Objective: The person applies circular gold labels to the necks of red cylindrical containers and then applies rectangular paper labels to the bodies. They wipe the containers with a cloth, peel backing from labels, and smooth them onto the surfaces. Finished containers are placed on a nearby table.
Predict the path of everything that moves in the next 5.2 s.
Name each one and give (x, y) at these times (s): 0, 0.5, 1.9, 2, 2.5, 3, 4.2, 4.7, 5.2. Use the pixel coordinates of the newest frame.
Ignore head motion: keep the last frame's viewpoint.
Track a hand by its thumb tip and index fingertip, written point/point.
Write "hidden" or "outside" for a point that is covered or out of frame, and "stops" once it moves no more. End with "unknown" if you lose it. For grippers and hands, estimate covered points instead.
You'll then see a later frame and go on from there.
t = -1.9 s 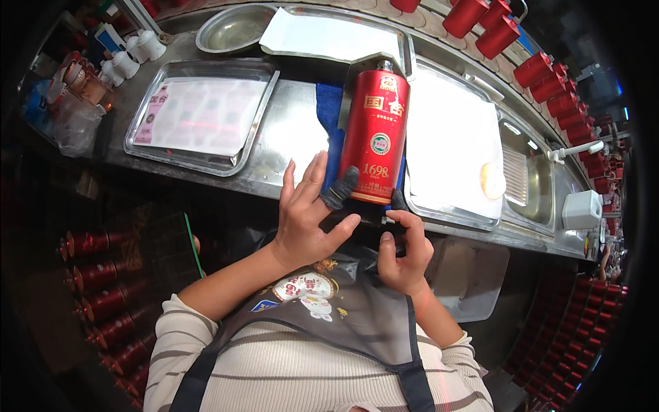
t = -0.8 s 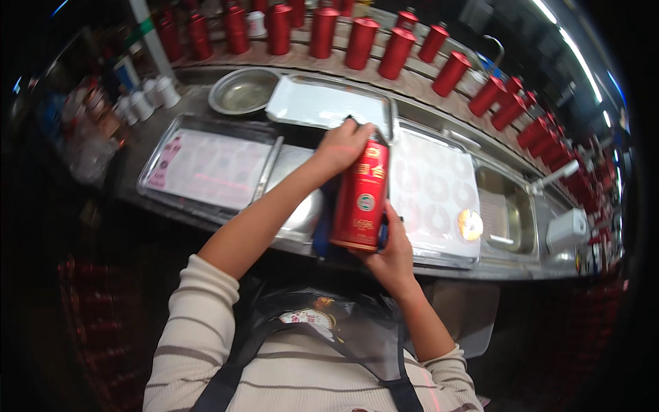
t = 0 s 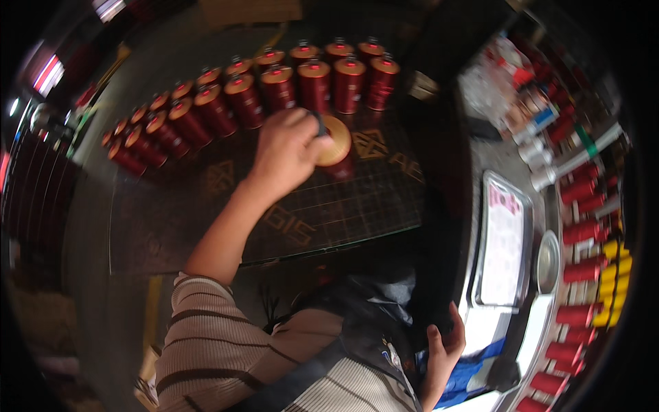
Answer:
red bottle with printed gold labels: (334, 146) (143, 190) (157, 144) (199, 130) hidden hidden hidden hidden hidden
dark blue squeegee card: (443, 370) (443, 345) (436, 339) (427, 334) outside outside outside outside outside
white backing paper sheet: (535, 330) (535, 330) (535, 330) (535, 330) (535, 330) (526, 315) outside hidden hidden
left hand: (321, 141)/(307, 135) (122, 166)/(116, 170) (161, 94)/(157, 90) (201, 87)/(199, 80) (519, 312)/(521, 301) (545, 265)/(549, 258) outside (495, 377)/(514, 369) (496, 347)/(513, 338)
right hand: (430, 330)/(453, 305) (456, 321)/(448, 328) (449, 317)/(445, 323) (446, 317)/(439, 315) outside outside outside outside outside

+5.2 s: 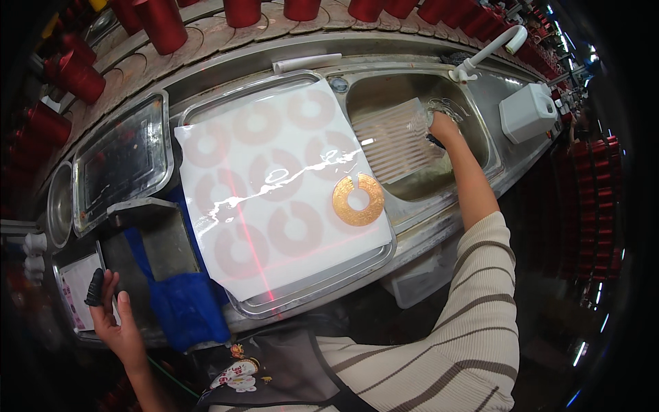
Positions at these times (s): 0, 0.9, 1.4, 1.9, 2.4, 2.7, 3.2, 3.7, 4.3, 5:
dark blue squeegee card: (436, 141) (447, 154) (453, 161) (442, 159) (435, 152) (443, 152) (459, 141) (486, 106) outside (200, 73)
gold-striped decal sheet: (394, 141) (404, 152) (413, 160) (405, 155) (403, 151) (412, 150) (424, 140) (455, 105) outside (113, 134)
left hand: (118, 295)/(101, 274) (115, 297)/(99, 278) (115, 292)/(98, 272) (114, 294)/(98, 274) (112, 293)/(96, 273) (108, 296)/(94, 276) (103, 294)/(89, 273) (99, 297)/(89, 276) (120, 177)/(126, 152) (81, 172)/(77, 162)
right hand: (432, 124)/(430, 114) (430, 126)/(423, 112) (434, 148)/(441, 135) (430, 150)/(436, 143) (425, 147)/(427, 143) (431, 145)/(431, 144) (457, 120)/(460, 122) (484, 77)/(486, 75) unknown

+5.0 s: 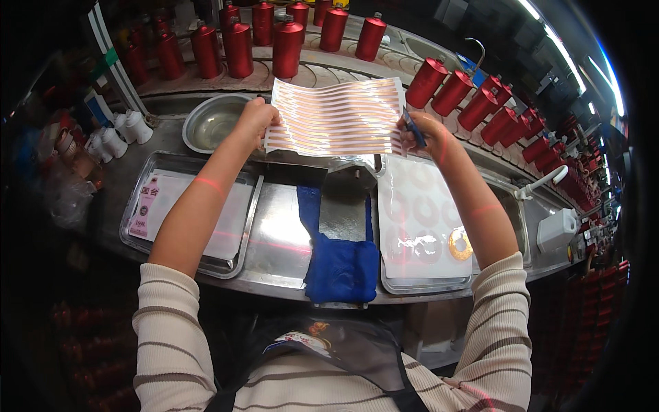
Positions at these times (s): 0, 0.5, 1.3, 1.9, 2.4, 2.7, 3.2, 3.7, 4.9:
dark blue squeegee card: (414, 129) (385, 146) (393, 183) (405, 186) (436, 229) (429, 243) (381, 287) hidden (462, 263)
gold-striped decal sheet: (336, 117) (309, 136) stops
plain red bottle: (170, 56) (170, 56) (170, 56) (170, 56) (307, 45) (320, 46) (284, 154) (268, 244) (292, 211)
left hand: (278, 117)/(273, 108) (256, 123)/(252, 120) (245, 135)/(234, 126) (246, 125)/(235, 122) (319, 41)/(286, 22) (326, 45)/(302, 27) (279, 186)/(261, 128) (289, 251)/(303, 185) (271, 239)/(236, 184)
right hand: (400, 117)/(404, 123) (371, 135)/(372, 142) (378, 164)/(375, 159) (395, 159)/(398, 152) (452, 214)/(439, 212) (442, 227)/(432, 227) (364, 249)/(361, 244) (306, 283)/(319, 224) (463, 238)/(464, 238)

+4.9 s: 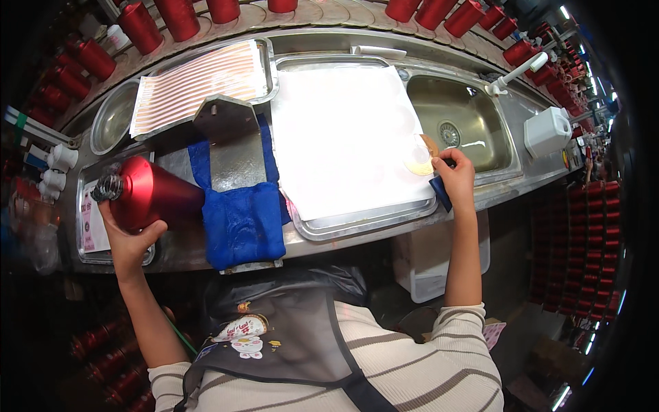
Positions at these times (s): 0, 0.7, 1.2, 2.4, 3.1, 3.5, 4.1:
dark blue squeegee card: (441, 192) (468, 168) (415, 182) (250, 251) (205, 235) (196, 221) hidden
plain red bottle: (152, 193) (153, 195) (120, 217) (139, 206) stops
gold ring label: (420, 156) (452, 141) (386, 128) (208, 168) (167, 184) (163, 193) (160, 189)
left hand: (162, 223)/(120, 179) (170, 236)/(118, 196) (186, 229)/(131, 171) (179, 271)/(171, 245) (133, 224)/(118, 205) (135, 206)/(140, 174) (140, 221)/(134, 180)
right hand: (436, 159)/(439, 158) (458, 142)/(460, 144) (394, 136)/(391, 121) (193, 195)/(203, 150) (166, 182)/(158, 137) (158, 169)/(167, 154) (155, 193)/(168, 129)

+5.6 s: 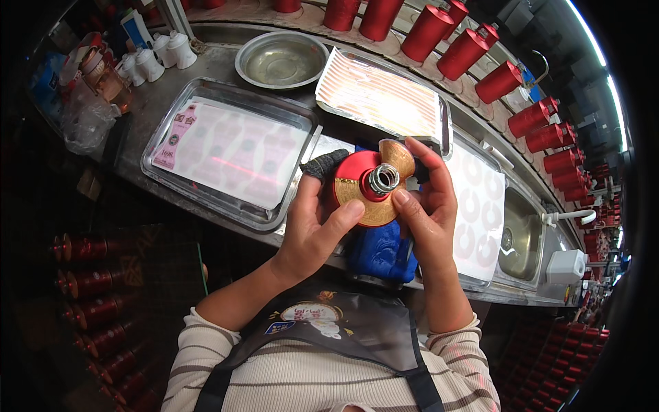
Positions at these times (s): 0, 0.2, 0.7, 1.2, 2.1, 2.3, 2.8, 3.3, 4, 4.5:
gold ring label: (375, 187) (374, 187) (374, 188) (372, 182) (366, 183) (365, 184) (361, 190) (366, 189) (366, 195) (365, 194)
left hand: (359, 204)/(348, 156) (358, 204)/(344, 154) (346, 219)/(344, 179) (366, 242)/(355, 208) (368, 230)/(343, 148) (368, 230)/(342, 143) (359, 233)/(347, 146) (365, 202)/(349, 149) (360, 211)/(364, 163) (360, 214)/(363, 163)
right hand: (394, 193)/(407, 144) (392, 195)/(405, 144) (389, 191)/(410, 140) (386, 186)/(403, 137) (390, 184)/(397, 136) (390, 188)/(402, 142) (390, 190)/(404, 144) (393, 185)/(397, 150) (384, 209)/(384, 169) (386, 199)/(385, 168)

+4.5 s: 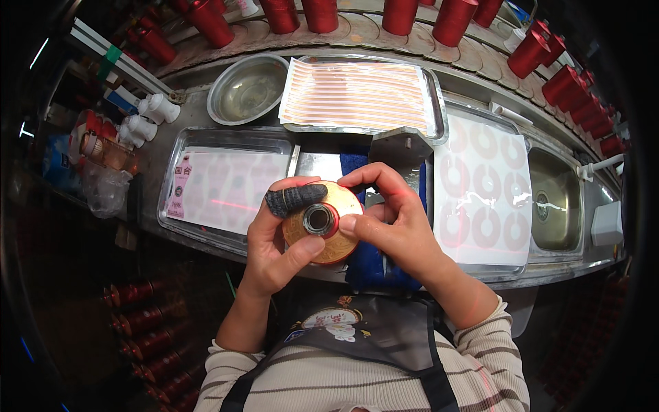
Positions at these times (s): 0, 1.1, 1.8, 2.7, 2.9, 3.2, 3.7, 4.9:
dark blue squeegee card: hidden (398, 234) (376, 254) (374, 171) (402, 163) (379, 186) (377, 231) (337, 288)
plain red bottle: (321, 225) (325, 227) (323, 228) (327, 226) (325, 223) (326, 225) (323, 226) (339, 215)
gold ring label: (322, 221) (326, 219) (323, 221) (329, 222) (329, 220) (330, 220) (331, 217) (345, 201)
left hand: (319, 243)/(316, 188) (323, 235)/(315, 181) (321, 239)/(315, 185) (331, 250)/(320, 185) (333, 249)/(322, 186) (329, 252)/(321, 184) (346, 259)/(326, 188) (373, 232)/(313, 188)
right hand: (343, 223)/(344, 185) (399, 225)/(401, 192) (351, 229)/(368, 227) (360, 181)/(359, 160) (384, 161)/(391, 144) (368, 176)/(372, 156) (383, 241)/(363, 224) (356, 267)/(331, 268)

